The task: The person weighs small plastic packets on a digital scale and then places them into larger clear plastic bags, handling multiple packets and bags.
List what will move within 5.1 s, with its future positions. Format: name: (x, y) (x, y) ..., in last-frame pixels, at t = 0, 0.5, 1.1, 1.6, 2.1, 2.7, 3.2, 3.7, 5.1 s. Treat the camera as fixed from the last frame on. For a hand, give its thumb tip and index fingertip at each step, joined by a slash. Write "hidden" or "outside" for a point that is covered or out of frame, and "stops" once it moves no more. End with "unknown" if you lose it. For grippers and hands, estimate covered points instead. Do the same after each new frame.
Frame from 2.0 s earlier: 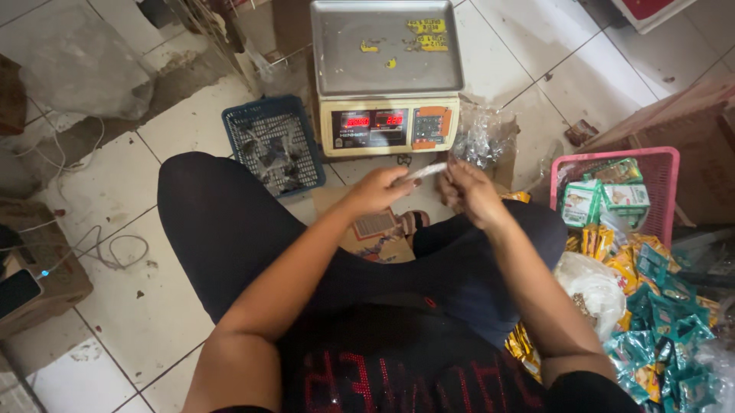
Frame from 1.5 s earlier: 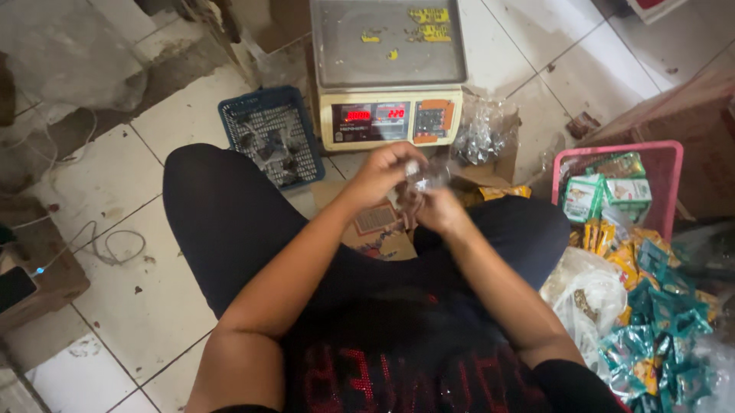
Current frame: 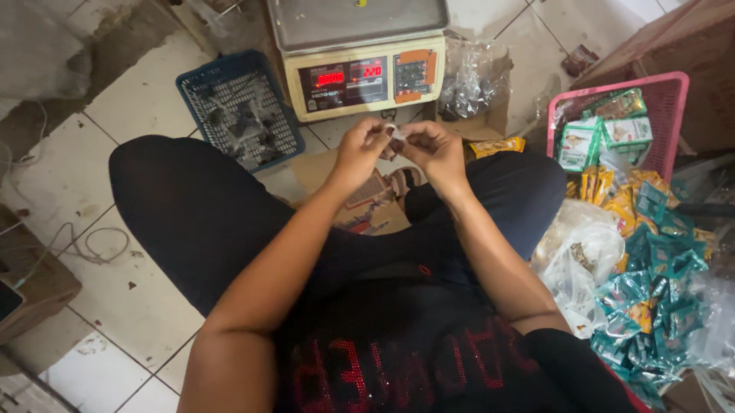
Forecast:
small clear packet of dark spice: (394, 140) (395, 137) (397, 139) (390, 141) (388, 133) (279, 117) hidden hidden hidden
small clear packet of dark spice: hidden hidden hidden hidden hidden hidden hidden (470, 71) (385, 11)
left hand: (390, 134)/(391, 131) (391, 141)/(394, 131) (393, 133)/(394, 111) (385, 122)/(377, 127) (386, 119)/(394, 116) (261, 91)/(265, 98) (297, 102)/(293, 87) (346, 105)/(348, 92) (338, 103)/(332, 91)
right hand: (399, 146)/(401, 136) (399, 137)/(407, 126) (400, 130)/(410, 128) (384, 148)/(391, 140) (384, 140)/(381, 136) (345, 166)/(344, 145) (461, 102)/(461, 92) (469, 78)/(469, 70) (420, 50)/(416, 5)

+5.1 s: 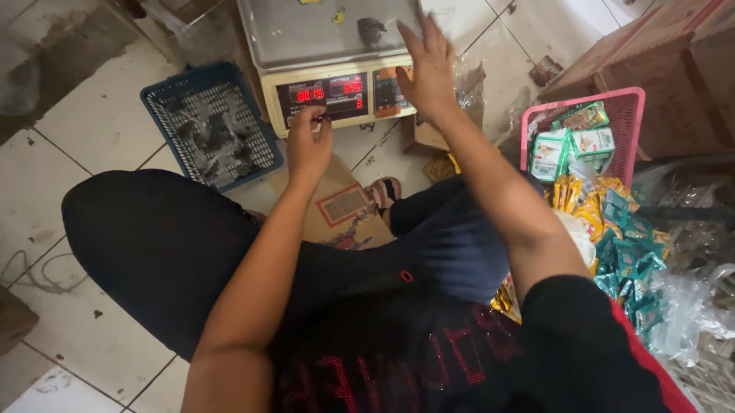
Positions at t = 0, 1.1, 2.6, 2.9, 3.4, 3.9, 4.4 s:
small clear packet of dark spice: (372, 32) (496, 239) (585, 326) (592, 330) (589, 331) (578, 330) (595, 309)
handful of dark spice: hidden hidden hidden hidden (636, 347) (641, 333) (648, 315)
left hand: (327, 123)/(321, 111) (458, 236)/(470, 228) (585, 337)/(578, 313) (583, 342)/(576, 323) (588, 322)/(581, 318) (589, 317)/(587, 318) (590, 286)/(593, 289)
right hand: (407, 69)/(404, 26) (555, 251)/(551, 236) (618, 331)/(614, 326) (628, 332)/(621, 328) (654, 345)/(644, 341) (621, 348)/(627, 334) (629, 308)/(651, 288)

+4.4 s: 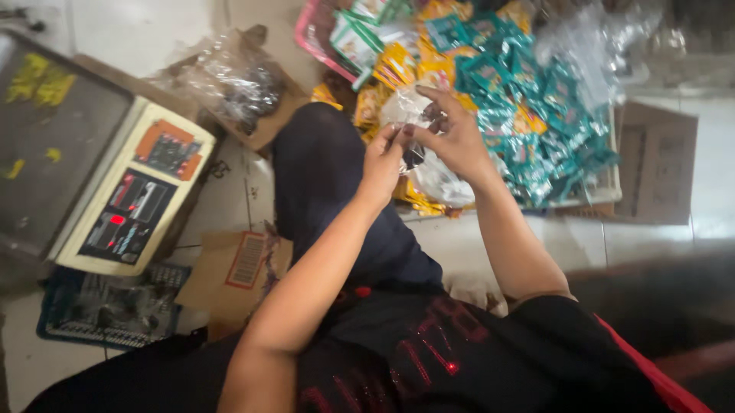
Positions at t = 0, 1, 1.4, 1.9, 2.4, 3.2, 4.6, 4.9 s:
small clear packet of dark spice: (410, 149) (141, 146) (22, 124) (67, 148) (56, 154) (34, 166) (219, 224) (221, 227)
handful of dark spice: (436, 118) (98, 108) hidden hidden hidden hidden hidden hidden
left hand: (405, 131)/(413, 130) (117, 147)/(126, 131) (12, 140)/outside (60, 137)/(84, 137) (29, 170)/(84, 146) (18, 217)/(35, 199) (210, 248)/(205, 229) (213, 250)/(214, 235)
right hand: (418, 127)/(421, 95) (104, 136)/(100, 115) outside/(8, 82) (70, 127)/(69, 133) (115, 104)/(110, 118) (51, 142)/(67, 152) (246, 208)/(237, 204) (280, 180)/(272, 179)

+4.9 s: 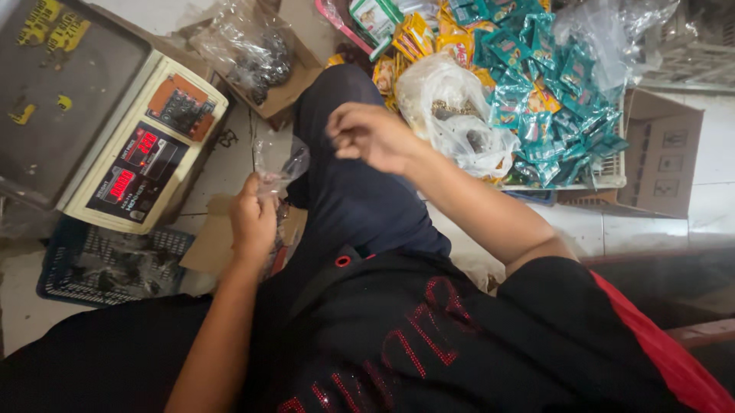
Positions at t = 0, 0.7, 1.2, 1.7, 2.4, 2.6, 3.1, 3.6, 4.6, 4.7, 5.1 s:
small clear packet of dark spice: (277, 170) (247, 178) (269, 222) (247, 201) (225, 207) (220, 211) (239, 211) (246, 203) (239, 199) (235, 203) (192, 242)
left hand: (267, 192)/(269, 177) (258, 178)/(273, 179) (287, 202)/(289, 195) (252, 215)/(246, 212) (213, 218)/(205, 210) (210, 205)/(201, 204) (233, 219)/(223, 216) (245, 204)/(233, 193) (206, 188)/(205, 190) (180, 188)/(181, 191) (60, 223)/(63, 224)
right hand: (346, 122)/(337, 121) (462, 121)/(458, 114) (275, 210)/(247, 203) (261, 153)/(282, 173) (231, 187)/(227, 183) (227, 216)/(215, 206) (241, 203)/(234, 197) (249, 200)/(234, 194) (223, 192)/(212, 188) (225, 200)/(210, 195) (189, 244)/(172, 243)

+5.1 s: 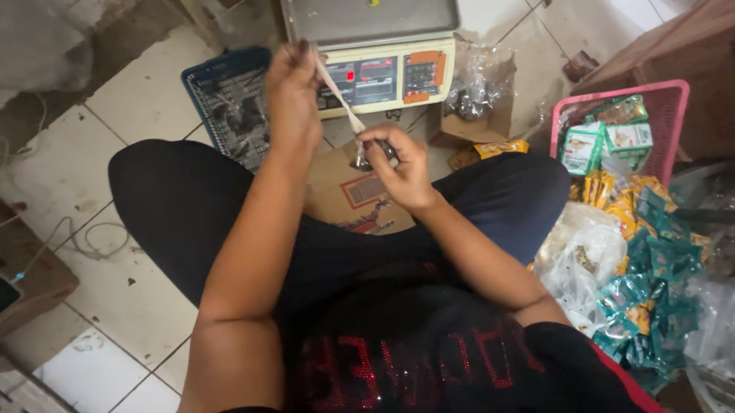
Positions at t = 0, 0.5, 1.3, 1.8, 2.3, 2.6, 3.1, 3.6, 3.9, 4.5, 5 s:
small clear packet of dark spice: hidden hidden (478, 79) outside (401, 22) (401, 22) (411, 44) (430, 130) (545, 214) (600, 244) (627, 207)
white plastic bag of spices: (581, 259) (581, 259) (581, 259) (581, 259) (581, 259) (581, 259) (581, 259) (581, 259) (581, 259) (643, 297) (653, 279)
left hand: (309, 52)/(309, 54) (313, 107)/(298, 75) (368, 128)/(365, 103) (372, 125)/(369, 102) (366, 121)/(360, 100) (354, 99)/(349, 103) (366, 91)/(350, 63) (402, 152)/(409, 149) (514, 222)/(512, 218) (609, 265)/(607, 238) (609, 227)/(607, 219)
right hand: (367, 146)/(361, 135) (350, 145)/(349, 109) (464, 93)/(473, 83) outside (436, 55)/(434, 43) (445, 55)/(446, 36) (411, 41)/(411, 39) (479, 141)/(487, 121) (568, 239)/(582, 224) (615, 337)/(647, 344) (650, 307)/(665, 310)

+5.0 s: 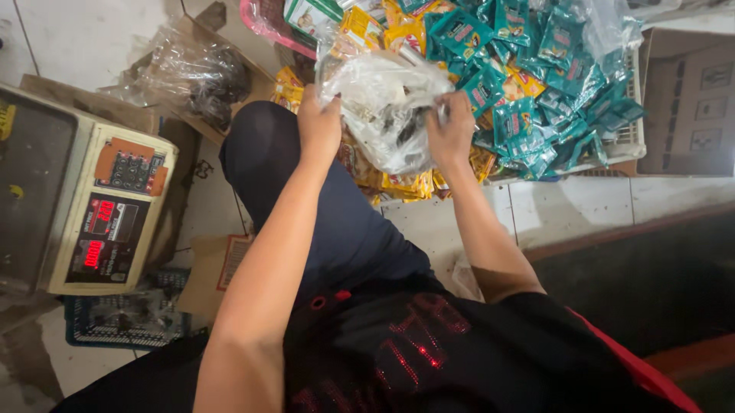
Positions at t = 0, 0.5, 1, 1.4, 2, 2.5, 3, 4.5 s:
small clear packet of dark spice: (326, 71) (306, 72) (312, 128) (252, 203) (124, 208) (130, 217) (169, 215) (386, 113)
white plastic bag of spices: (385, 111) (383, 109) (361, 115) (370, 106) stops
left hand: (337, 100)/(332, 94) (323, 92)/(312, 78) (331, 136)/(321, 122) (252, 232)/(250, 222) (107, 233)/(97, 223) (86, 239)/(89, 234) (113, 235)/(146, 224) (379, 122)/(371, 114)
right hand: (434, 112)/(440, 104) (437, 113)/(442, 101) (382, 126)/(389, 86) (252, 171)/(246, 162) (130, 154)/(121, 155) (155, 160)/(142, 170) (173, 146)/(161, 151) (414, 97)/(408, 100)

